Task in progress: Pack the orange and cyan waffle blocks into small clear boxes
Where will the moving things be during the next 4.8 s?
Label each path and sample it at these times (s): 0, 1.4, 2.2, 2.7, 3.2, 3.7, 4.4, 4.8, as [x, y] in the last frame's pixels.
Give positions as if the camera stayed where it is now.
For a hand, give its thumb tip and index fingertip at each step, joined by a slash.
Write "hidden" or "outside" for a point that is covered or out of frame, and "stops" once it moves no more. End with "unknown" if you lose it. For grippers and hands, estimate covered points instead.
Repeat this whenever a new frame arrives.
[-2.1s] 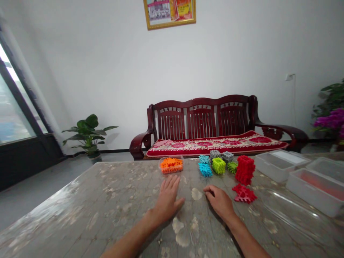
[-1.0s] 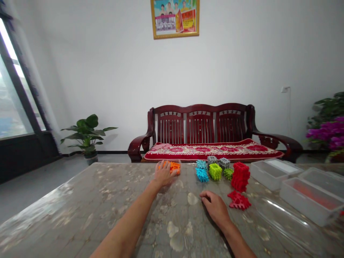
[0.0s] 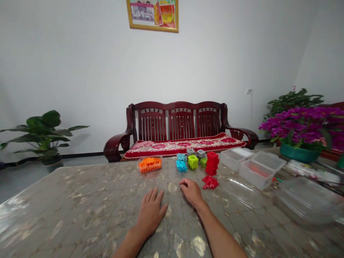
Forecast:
small clear plastic box: [306, 206] [306, 206] [298, 206] [267, 185] [159, 203] [164, 194] [160, 195] [167, 185]
clear plastic lid: [310, 194] [310, 194] [299, 191] [267, 169] [160, 192] [164, 186] [160, 189] [167, 179]
left hand: [163, 205]/[162, 193] [162, 202]/[162, 192] [162, 203]/[163, 193] [163, 204]/[164, 193] [143, 184]/[155, 181] [161, 196]/[154, 177] [148, 188]/[142, 181] [141, 184]/[141, 177]
right hand: [183, 187]/[178, 185] [185, 186]/[178, 184] [289, 190]/[288, 186] [278, 180]/[277, 177] [182, 199]/[177, 203] [189, 196]/[178, 185] [183, 199]/[173, 186] [182, 201]/[170, 190]

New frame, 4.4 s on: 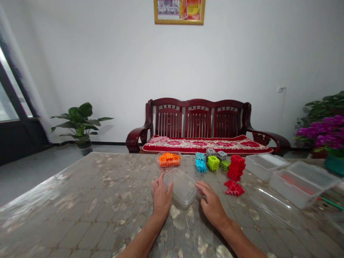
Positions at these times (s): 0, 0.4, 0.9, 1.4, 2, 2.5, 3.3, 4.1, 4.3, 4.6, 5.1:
small clear plastic box: [181, 191] [188, 182] [185, 180] [184, 185] [187, 183] [187, 185] [187, 191] [189, 195] [188, 194] [186, 192] [182, 189]
clear plastic lid: [181, 185] [188, 176] [185, 174] [184, 178] [188, 177] [188, 179] [196, 179] [192, 183] [193, 181] [196, 176] [242, 174]
left hand: [169, 181]/[163, 174] [163, 177]/[162, 170] [181, 196]/[184, 182] [173, 191]/[180, 185] [181, 199]/[187, 194] [188, 197]/[189, 195] [184, 196]/[188, 185] [185, 195]/[188, 184] [186, 196]/[189, 186] [188, 200]/[188, 201] [181, 191]/[182, 182]
right hand: [205, 200]/[194, 184] [204, 202]/[193, 188] [204, 190]/[193, 181] [192, 195]/[187, 194] [189, 197]/[186, 195] [192, 194]/[190, 199] [210, 179]/[207, 176] [204, 192]/[197, 188] [207, 187]/[201, 184] [211, 186]/[204, 180] [264, 186]/[259, 183]

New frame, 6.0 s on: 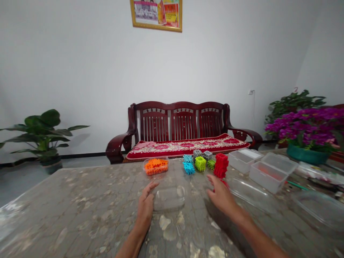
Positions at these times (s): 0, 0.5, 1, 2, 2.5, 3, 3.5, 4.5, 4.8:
small clear plastic box: [168, 196] [159, 190] [161, 189] stops
bright cyan waffle block cube: [189, 168] [189, 168] [188, 167] [201, 183] [201, 187] stops
pale teal waffle block cluster: [188, 159] [188, 159] [188, 159] [188, 159] [188, 159] [188, 159] [186, 164] [186, 174] [185, 175]
left hand: [152, 197]/[156, 186] [143, 193]/[144, 184] [145, 191]/[145, 184] [145, 190]/[147, 183] [146, 192]/[147, 184] stops
right hand: [210, 190]/[207, 176] [187, 176]/[195, 166] [186, 172]/[194, 166] [204, 189]/[207, 173] [214, 186]/[206, 170] [189, 167]/[179, 153] [191, 169]/[185, 166] [180, 174]/[182, 171] [181, 179]/[181, 175]

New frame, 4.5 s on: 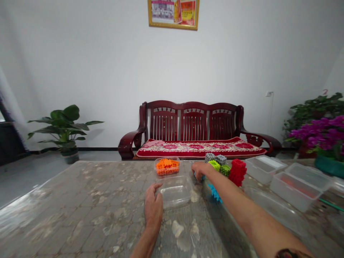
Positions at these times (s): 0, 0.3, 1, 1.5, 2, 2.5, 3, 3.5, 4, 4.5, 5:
small clear plastic box: [173, 192] [174, 192] [172, 192] [170, 192] [170, 198] [170, 202] [171, 206] [175, 208] stops
pale teal waffle block cluster: [198, 177] [197, 178] [196, 184] [194, 189] [197, 200] [199, 197] stops
left hand: [158, 195]/[160, 186] [158, 195]/[160, 186] [157, 194]/[157, 185] [154, 194]/[154, 185] [153, 199]/[155, 189] [153, 204]/[156, 191] [156, 197]/[157, 188] [160, 202]/[162, 192] [158, 205]/[162, 194] stops
right hand: [192, 177]/[193, 174] [192, 182]/[192, 177] [198, 184]/[191, 178] [197, 197]/[187, 184] [200, 212]/[189, 196] [206, 183]/[201, 174] [212, 191]/[209, 186] [219, 192]/[221, 182] [220, 192]/[219, 185] [228, 192]/[226, 186] [219, 203]/[218, 198]

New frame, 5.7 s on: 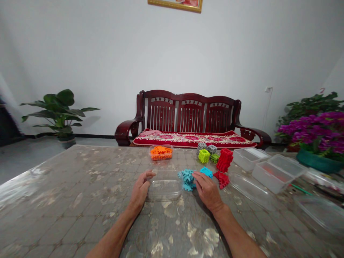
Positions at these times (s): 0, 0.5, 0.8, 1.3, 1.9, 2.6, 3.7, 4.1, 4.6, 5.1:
pale teal waffle block cluster: [188, 180] [190, 182] [191, 186] [189, 184] [185, 184] [189, 187] [189, 187] [194, 188] stops
right hand: [197, 180]/[190, 174] [203, 185]/[199, 184] [204, 187]/[198, 186] [190, 179]/[191, 170] [182, 181]/[180, 171] [201, 192]/[195, 183] [202, 199]/[195, 191] [210, 192]/[208, 193] [207, 192]/[202, 186] [207, 186]/[202, 183]

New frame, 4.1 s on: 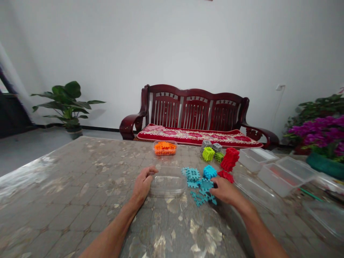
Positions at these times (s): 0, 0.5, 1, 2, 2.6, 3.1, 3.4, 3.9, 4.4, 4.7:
pale teal waffle block cluster: [198, 186] [198, 187] [197, 188] [195, 185] [189, 180] [189, 180] [189, 180] [189, 180] [189, 180] [190, 185]
flat teal waffle piece: [199, 199] [199, 199] [199, 199] [199, 199] [197, 204] [195, 203] [199, 194] [164, 180] stops
right hand: [213, 190]/[211, 191] [210, 191]/[205, 184] [210, 184]/[206, 181] [198, 176]/[197, 163] [211, 206]/[199, 198] [202, 208]/[196, 201] [200, 199]/[193, 191] [174, 179]/[167, 172] [211, 198]/[206, 191] [218, 208]/[209, 203]

